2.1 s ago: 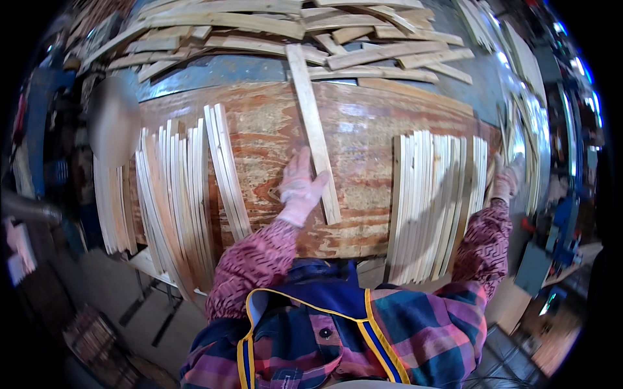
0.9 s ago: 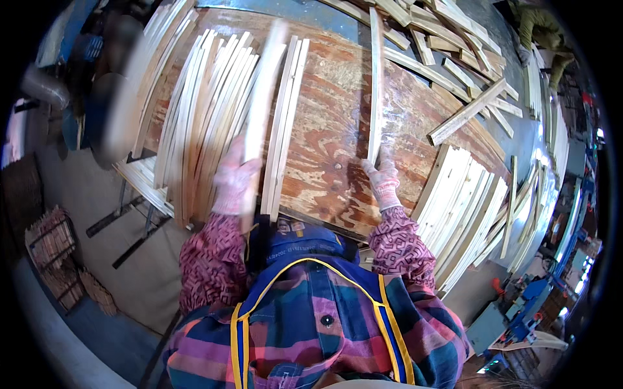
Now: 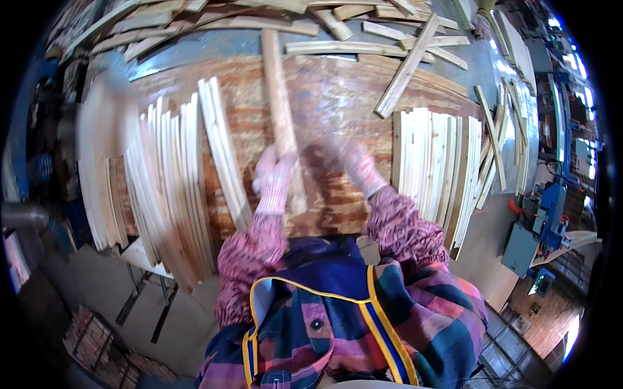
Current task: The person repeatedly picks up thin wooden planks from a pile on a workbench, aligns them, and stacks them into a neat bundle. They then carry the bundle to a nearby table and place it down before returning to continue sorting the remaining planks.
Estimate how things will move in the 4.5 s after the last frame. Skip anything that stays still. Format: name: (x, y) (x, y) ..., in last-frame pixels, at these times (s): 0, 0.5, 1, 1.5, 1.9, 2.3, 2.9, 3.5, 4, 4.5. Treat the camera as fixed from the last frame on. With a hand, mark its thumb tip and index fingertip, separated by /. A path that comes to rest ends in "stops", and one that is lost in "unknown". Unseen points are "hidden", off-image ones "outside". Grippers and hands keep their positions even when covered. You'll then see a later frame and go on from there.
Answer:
pale wooden plank: (280, 115) (225, 124) stops
pale wooden plank: (409, 63) (391, 72) (234, 116) (253, 134) stops
tan wooden plank: hidden outside outside (234, 42) (226, 92) (201, 174) (210, 181) (210, 181) (210, 181) hidden
knotted wooden plank: hidden hidden outside outside (289, 29) (308, 114) (264, 63) (287, 94) (273, 141) (264, 119)
pale wooden plank: hidden hidden hidden hidden hidden hidden hidden hidden (234, 147) (235, 170)
left hand: (292, 159)/(285, 151) (286, 166)/(267, 141) (256, 181)/(232, 165) (271, 77)/(262, 74) (249, 158)/(242, 144) (217, 249)/(203, 235) (279, 194)/(243, 165) (294, 153)/(272, 135) (269, 200)/(233, 185) (238, 197)/(235, 184)
right hand: (328, 152)/(331, 144) (369, 102)/(366, 95) (294, 25)/(301, 2) (317, 28)/(328, 11) (327, 74)/(316, 82) (329, 152)/(305, 160) (287, 186)/(286, 173) (299, 152)/(297, 142) (276, 101)/(282, 90) (259, 169)/(266, 143)

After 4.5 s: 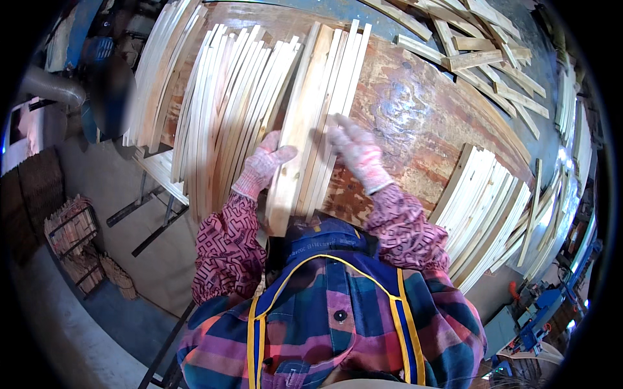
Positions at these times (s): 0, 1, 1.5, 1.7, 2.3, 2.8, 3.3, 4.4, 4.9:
pale wooden plank: (297, 126) (277, 107) (272, 110) (272, 110) (272, 110) (272, 110) (272, 110) hidden hidden
pale wooden plank: hidden (449, 12) (415, 57) (402, 53) (377, 101) (348, 109) hidden hidden hidden
pale wooden plank: hidden (491, 17) (501, 25) (488, 19) (449, 121) (361, 106) (355, 123) (355, 123) hidden
pale wooden plank: hidden hidden hidden hidden hidden hidden outside (305, 109) (296, 106)
pale wooden plank: hidden hidden hidden hidden hidden hidden outside (299, 90) (373, 51)
pale wooden plank: hidden hidden hidden hidden hidden hidden outside outside (338, 13)
left hand: (294, 151)/(295, 138) (269, 152)/(251, 129) (393, 80)/(385, 72) (395, 79)/(384, 65) (361, 163)/(356, 131) (345, 171)/(323, 132) (395, 48)/(365, 19) (287, 120)/(327, 118) (283, 175)/(275, 145)
right hand: (327, 133)/(340, 112) (454, 64)/(463, 55) (487, 20)/(479, 19) (467, 30)/(465, 28) (437, 167)/(419, 153) (345, 176)/(349, 158) (443, 38)/(446, 27) (348, 165)/(353, 149) (353, 69)/(375, 49)

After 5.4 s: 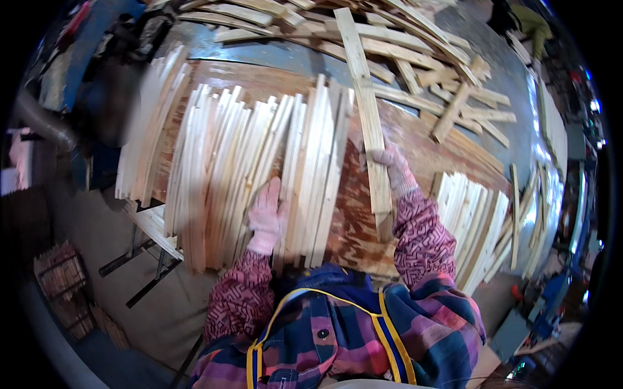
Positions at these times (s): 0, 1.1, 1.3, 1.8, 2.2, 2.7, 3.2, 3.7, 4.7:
bundle of wooden planks: (313, 175) (373, 154) (413, 120) (344, 232) (353, 245) (448, 261) (431, 252) (428, 250) (438, 253)
left hand: (284, 202)/(271, 178) (359, 123)/(342, 49) (385, 126)/(378, 55) (322, 240)/(327, 226) (335, 260)/(332, 229) (423, 275)/(428, 261) (410, 279)/(405, 253) (408, 277)/(407, 244) (425, 289)/(419, 258)
right hand: (370, 152)/(365, 137) (468, 122)/(482, 95) (475, 139)/(488, 119) (367, 273)/(374, 253) (362, 284)/(381, 257) (445, 302)/(457, 283) (433, 285)/(438, 274) (445, 274)/(464, 260) (459, 264)/(474, 253)

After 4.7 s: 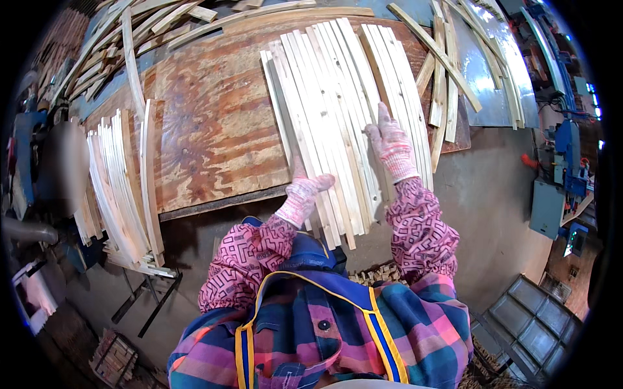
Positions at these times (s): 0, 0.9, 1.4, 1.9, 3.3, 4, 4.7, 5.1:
bundle of wooden planks: (329, 131) (369, 97) stops
pale wooden plank: (148, 180) (148, 180) (152, 173) (139, 149) (143, 162) stops
pale wooden plank: (131, 63) (131, 63) (131, 63) (148, 62) (153, 131) stops
pale wooden plank: hidden hidden hidden hidden (165, 65) (159, 121) stops
pale wooden plank: hidden hidden hidden hidden outside (163, 58) (154, 117) (155, 127)
pale wooden plank: hidden hidden hidden hidden (187, 6) (187, 6) (196, 72) (204, 91)
left hand: (330, 178)/(305, 149) (224, 156)/(209, 142) (165, 206)/(147, 193) (148, 188)/(128, 178) (151, 100)/(149, 100) (164, 73)/(172, 70) (176, 177)/(161, 163) (177, 139)/(180, 131)
right hand: (368, 126)/(383, 104) (390, 106)/(411, 95) (179, 123)/(188, 106) (151, 99)/(168, 80) (156, 65)/(159, 53) (194, 79)/(193, 71) (218, 123)/(217, 113) (208, 128)/(222, 112)

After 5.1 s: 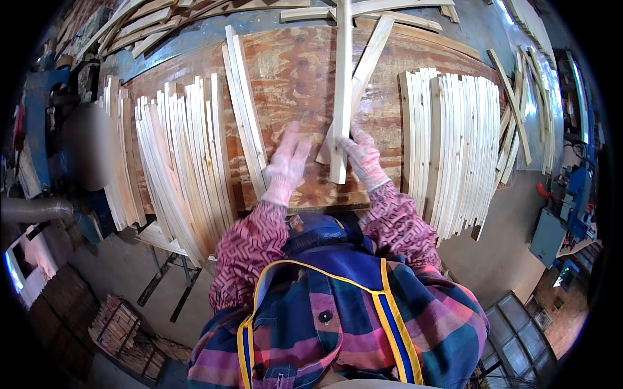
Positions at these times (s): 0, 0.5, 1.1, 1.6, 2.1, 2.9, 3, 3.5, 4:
pale wooden plank: (343, 92) (315, 104) (263, 110) stops
pale wooden plank: (360, 83) (359, 89) (300, 102) (288, 97) (192, 178) hidden hidden hidden hidden
knotted wooden plank: hidden hidden hidden (345, 14) (349, 100) (341, 97) (340, 98) (320, 128) (268, 97)
pale wooden plank: hidden hidden hidden hidden (328, 13) (296, 92) (296, 108) (271, 113) (271, 113)
pale wooden plank: hidden hidden hidden hidden hidden outside outside outside (291, 9)
left hand: (304, 139)/(297, 126) (312, 164)/(306, 146) (310, 155)/(315, 138) (296, 148)/(305, 145) (216, 220)/(193, 209) (301, 131)/(301, 123) (305, 141)/(300, 134) (326, 160)/(322, 150) (298, 130)/(278, 111)
right hand: (340, 135)/(351, 118) (338, 120)/(361, 104) (328, 98)/(336, 85) (364, 18)/(369, 14) (358, 154)/(372, 131) (333, 143)/(330, 131) (340, 137)/(349, 123) (333, 148)/(331, 143) (340, 62)/(342, 54)

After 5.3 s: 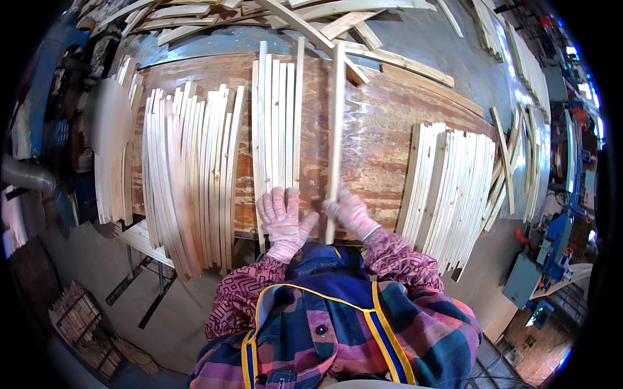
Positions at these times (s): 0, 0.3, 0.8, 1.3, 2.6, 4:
pale wooden plank: (335, 141) (299, 134) (295, 128) hidden hidden hidden
pale wooden plank: (316, 37) (306, 32) (321, 105) (307, 102) (300, 117) (300, 117)
pale wooden plank: hidden hidden outside (343, 27) (313, 123) (312, 107)
pale wooden plank: hidden hidden hidden hidden (319, 139) (321, 106)
left hand: (314, 219)/(294, 189) (307, 213)/(298, 187) (341, 148)/(334, 142) (325, 158)/(312, 135) (324, 206)/(316, 181) (333, 157)/(318, 131)
right hand: (327, 202)/(329, 184) (338, 95)/(349, 77) (348, 110)/(350, 93) (361, 74)/(361, 64) (327, 220)/(326, 209) (371, 58)/(374, 65)

